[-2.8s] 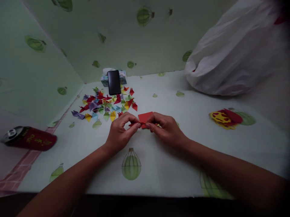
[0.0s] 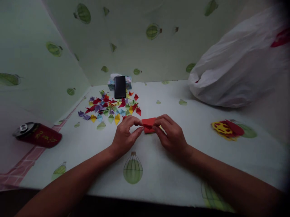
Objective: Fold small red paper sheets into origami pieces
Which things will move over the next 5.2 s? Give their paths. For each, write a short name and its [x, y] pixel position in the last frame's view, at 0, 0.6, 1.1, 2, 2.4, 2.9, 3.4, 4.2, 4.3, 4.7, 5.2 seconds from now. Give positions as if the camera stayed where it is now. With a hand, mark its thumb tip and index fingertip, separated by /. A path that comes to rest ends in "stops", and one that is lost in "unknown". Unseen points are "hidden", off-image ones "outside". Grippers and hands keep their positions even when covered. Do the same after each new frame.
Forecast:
small folded red origami paper: [148, 127] [148, 127] [148, 128] [148, 129] [147, 132] [146, 131] [148, 133] [148, 129] stops
left hand: [142, 127]/[142, 127] [142, 126]/[143, 126] [142, 126]/[143, 128] [142, 127]/[142, 125] [145, 128]/[146, 132] [144, 129]/[144, 133] [145, 130]/[142, 134] [146, 129]/[146, 127] [146, 130]/[146, 125] [145, 128]/[145, 129] [142, 128]/[144, 129]
right hand: [156, 125]/[155, 131] [156, 125]/[155, 131] [156, 125]/[156, 132] [153, 126]/[155, 132] [150, 128]/[150, 132] [149, 129]/[150, 133] [150, 130]/[152, 135] [149, 126]/[153, 133] [149, 127]/[154, 134] [148, 129]/[152, 136] [150, 125]/[153, 133]

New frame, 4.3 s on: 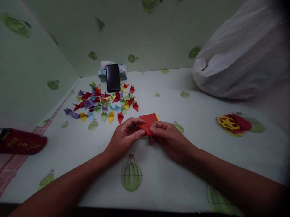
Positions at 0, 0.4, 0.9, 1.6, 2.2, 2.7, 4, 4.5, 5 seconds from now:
small folded red origami paper: [147, 130] [148, 134] [147, 132] [145, 133] [145, 133] [145, 132] [146, 132] [146, 131] [142, 124]
left hand: [145, 131]/[145, 125] [143, 129]/[144, 129] [140, 129]/[142, 130] [145, 132]/[142, 128] [144, 132]/[142, 128] [143, 129]/[143, 133] [143, 129]/[143, 131] [143, 129]/[143, 132] [136, 122]/[136, 124]
right hand: [149, 128]/[154, 135] [147, 131]/[153, 138] [149, 127]/[153, 134] [148, 132]/[151, 138] [146, 134]/[149, 138] [147, 132]/[150, 135] [148, 131]/[150, 134] [148, 132]/[151, 135] [153, 123]/[154, 126]

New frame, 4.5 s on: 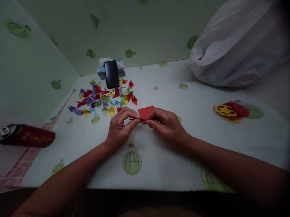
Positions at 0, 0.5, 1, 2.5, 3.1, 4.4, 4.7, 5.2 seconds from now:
small folded red origami paper: [143, 121] [139, 114] [143, 120] [143, 123] [143, 121] [145, 124] [145, 124] [142, 119]
left hand: [140, 119]/[140, 122] [134, 113]/[134, 115] [140, 120]/[140, 122] [144, 123]/[143, 123] [143, 121]/[142, 122] [146, 124]/[144, 125] [146, 124]/[143, 126] [142, 119]/[140, 121]
right hand: [145, 122]/[148, 124] [150, 113]/[151, 116] [147, 117]/[147, 121] [145, 125]/[145, 127] [144, 121]/[146, 124] [150, 119]/[146, 122] [149, 119]/[146, 122] [150, 119]/[150, 124]

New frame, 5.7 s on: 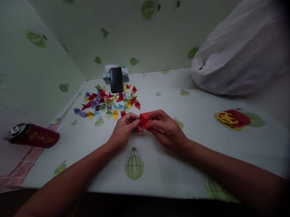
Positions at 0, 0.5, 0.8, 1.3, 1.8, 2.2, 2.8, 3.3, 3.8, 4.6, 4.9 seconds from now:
small folded red origami paper: [144, 122] [144, 124] [144, 127] [146, 129] [149, 132] [150, 135] [150, 136] [150, 137] [148, 133] stops
left hand: [144, 120]/[140, 120] [143, 120]/[142, 119] [144, 121]/[143, 122] [145, 123]/[143, 122] [148, 127]/[145, 125] [151, 131]/[145, 127] [150, 133]/[145, 129] [149, 131]/[145, 130] [147, 129]/[143, 127] [147, 130]/[146, 124] [148, 129]/[146, 127]
right hand: [149, 127]/[147, 130] [148, 129]/[146, 134] [147, 132]/[144, 136] [147, 127]/[150, 129] [148, 127]/[151, 131] [148, 129]/[151, 132] [148, 128]/[150, 133] [148, 127]/[150, 133] [147, 126]/[150, 129] [150, 130]/[153, 134] [149, 127]/[152, 133]

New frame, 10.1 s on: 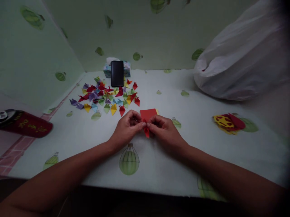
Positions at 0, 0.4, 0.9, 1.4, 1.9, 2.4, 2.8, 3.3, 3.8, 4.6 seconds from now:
small folded red origami paper: [147, 130] [147, 131] [148, 131] [148, 131] [148, 131] [145, 120] [144, 119] [146, 120] stops
left hand: [147, 123]/[141, 120] [149, 123]/[144, 124] [148, 123]/[143, 124] [147, 124]/[143, 124] [147, 123]/[143, 123] [140, 116]/[136, 117] [146, 124]/[141, 120] [148, 126]/[143, 124] [144, 120]/[142, 120] [144, 121]/[144, 121]
right hand: [146, 124]/[150, 129] [146, 124]/[148, 128] [146, 123]/[149, 128] [147, 124]/[149, 130] [146, 124]/[150, 131] [150, 118]/[152, 120] [146, 121]/[149, 122] [145, 123]/[146, 119] [149, 116]/[150, 120] [148, 115]/[148, 122]

